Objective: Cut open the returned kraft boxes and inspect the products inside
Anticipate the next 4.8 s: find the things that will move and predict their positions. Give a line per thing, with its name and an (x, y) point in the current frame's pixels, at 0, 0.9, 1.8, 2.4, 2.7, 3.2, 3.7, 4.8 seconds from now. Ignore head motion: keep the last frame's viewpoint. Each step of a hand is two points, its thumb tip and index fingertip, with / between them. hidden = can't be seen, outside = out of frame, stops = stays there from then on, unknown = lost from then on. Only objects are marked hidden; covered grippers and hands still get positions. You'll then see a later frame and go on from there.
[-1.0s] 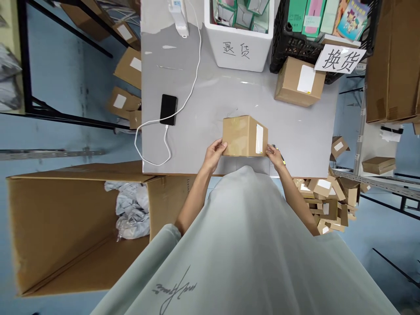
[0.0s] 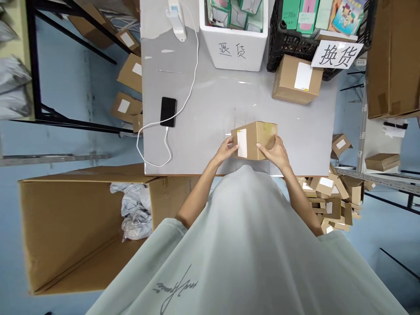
small kraft box with white label: (254, 141) (245, 144) (245, 143) (245, 142) (245, 143) (246, 143) stops
yellow and black utility knife: (274, 154) (274, 154) (241, 141) (192, 139) (195, 139) (212, 139) (283, 139) (316, 141)
left hand: (240, 145)/(235, 139) (228, 155)/(223, 149) (231, 150)/(229, 136) (231, 150)/(231, 135) (232, 150)/(230, 135) (232, 150)/(229, 135) (232, 150)/(227, 135) (256, 143)/(249, 131)
right hand: (257, 145)/(273, 134) (267, 156)/(266, 142) (260, 147)/(258, 136) (242, 142)/(230, 137) (241, 144)/(230, 138) (235, 144)/(230, 141) (276, 143)/(266, 141) (282, 152)/(276, 144)

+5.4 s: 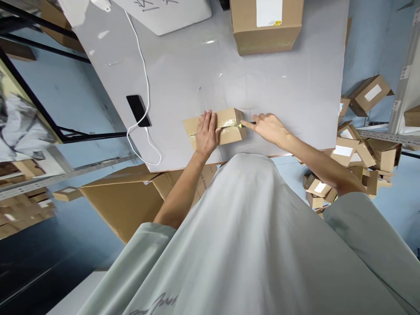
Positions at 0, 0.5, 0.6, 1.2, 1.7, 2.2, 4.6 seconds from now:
yellow and black utility knife: (251, 123) (270, 117) (270, 118) (253, 125) (251, 122) (251, 127) (249, 138)
right hand: (256, 131)/(240, 121) (269, 124)/(262, 112) (273, 125)/(263, 113) (249, 133)/(237, 120) (254, 128)/(242, 119) (250, 131)/(247, 117) (244, 141)/(247, 132)

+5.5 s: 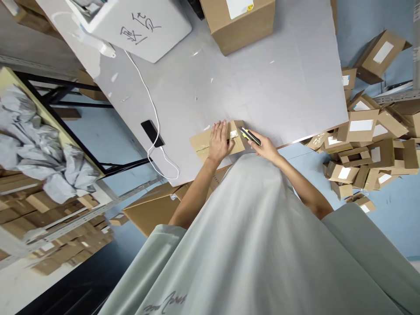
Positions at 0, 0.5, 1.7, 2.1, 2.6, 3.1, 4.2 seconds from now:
small kraft box with white label: (218, 142) (217, 139) (218, 141) (218, 140) (219, 141) (220, 142) (216, 126)
yellow and black utility knife: (251, 136) (249, 134) (253, 140) (252, 140) (251, 142) (277, 126) (286, 123)
left hand: (234, 138)/(228, 121) (234, 135)/(226, 119) (234, 138)/(225, 120) (232, 139)/(225, 120) (229, 138)/(228, 121) (229, 134)/(225, 118) (188, 110)/(181, 101)
right hand: (248, 140)/(247, 130) (245, 138)/(243, 128) (251, 146)/(248, 135) (252, 145)/(247, 136) (250, 149)/(247, 139) (277, 133)/(276, 129) (242, 142)/(243, 140)

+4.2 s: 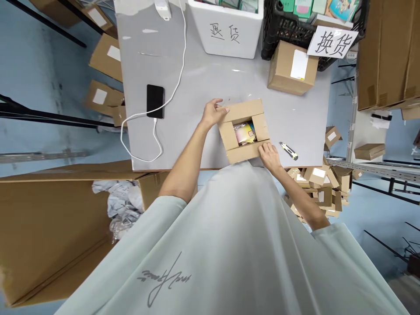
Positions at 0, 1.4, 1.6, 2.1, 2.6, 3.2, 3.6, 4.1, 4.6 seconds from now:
small kraft box with white label: (244, 131) (252, 130) (254, 128) (256, 132) (254, 129) (254, 130) (249, 129) (293, 121) (325, 125)
clear plastic bag: hidden hidden (255, 132) (251, 132) (254, 131) (209, 106) (201, 130) (222, 135) (241, 137)
orange illustrated card pack: hidden hidden hidden hidden hidden (196, 103) (191, 132) (214, 133) (236, 134)
pink, yellow and blue packet: (245, 133) (245, 133) (252, 133) (247, 132) (238, 130) (219, 127) (207, 136) (228, 143) (248, 142)
left hand: (229, 110)/(224, 100) (235, 132)/(235, 121) (254, 137)/(254, 127) (254, 141)/(257, 127) (246, 128)/(249, 125) (197, 113)/(192, 113) (195, 137)/(193, 136) (217, 141)/(212, 141) (234, 138)/(231, 138)
right hand: (260, 152)/(258, 151) (275, 133)/(275, 139) (275, 133)/(275, 138) (274, 136)/(273, 140) (274, 133)/(274, 139) (276, 133)/(278, 140) (272, 134)/(274, 139) (308, 138)/(304, 145) (324, 149)/(316, 149)

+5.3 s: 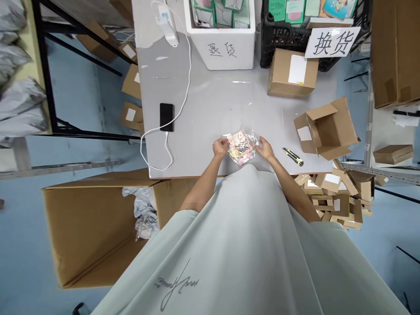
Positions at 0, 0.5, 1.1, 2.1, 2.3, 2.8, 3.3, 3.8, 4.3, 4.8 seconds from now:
clear plastic bag: (241, 146) (241, 147) (251, 145) (243, 141) (242, 145) (247, 150) (248, 147) (244, 148) stops
orange illustrated card pack: (240, 143) (238, 145) (246, 145) (234, 143) (239, 146) (247, 150) (251, 145) (247, 148) (249, 145) (246, 150)
pink, yellow and blue packet: (243, 154) (233, 149) stops
left hand: (228, 143)/(228, 141) (238, 147)/(237, 149) (240, 144)/(241, 144) (228, 145)/(230, 142) (235, 146)/(232, 143) (240, 150)/(241, 151) (235, 150)/(237, 150) (247, 151)/(240, 155) (240, 155)/(235, 158) (245, 156)/(241, 160)
right hand: (254, 145)/(257, 139) (243, 144)/(246, 151) (264, 149)/(265, 153) (258, 149)/(260, 151) (250, 149)/(257, 154) (251, 150)/(257, 156) (262, 146)/(266, 152) (247, 150)/(253, 155) (261, 146)/(267, 151) (252, 154)/(255, 157)

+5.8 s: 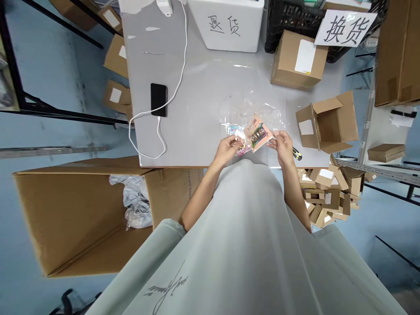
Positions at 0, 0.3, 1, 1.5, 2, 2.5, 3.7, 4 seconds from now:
clear plastic bag: (257, 128) (259, 140) (255, 138) (258, 137) (253, 142) (253, 142) (263, 141) (262, 144)
orange illustrated card pack: (259, 134) (273, 143) (271, 149) (274, 149) (265, 153) (263, 153) (211, 144) (205, 142)
left hand: (247, 141)/(242, 144) (225, 137)/(222, 141) (224, 144)/(214, 139) (216, 136)/(213, 131) (248, 157)/(248, 151) (253, 155)/(250, 152) (204, 131)/(206, 136) (206, 131)/(205, 133)
right hand: (273, 129)/(275, 136) (291, 131)/(292, 140) (288, 130)/(288, 139) (291, 129)/(290, 138) (280, 131)/(279, 141) (280, 133)/(278, 141) (286, 156)/(286, 158) (288, 164)/(288, 166)

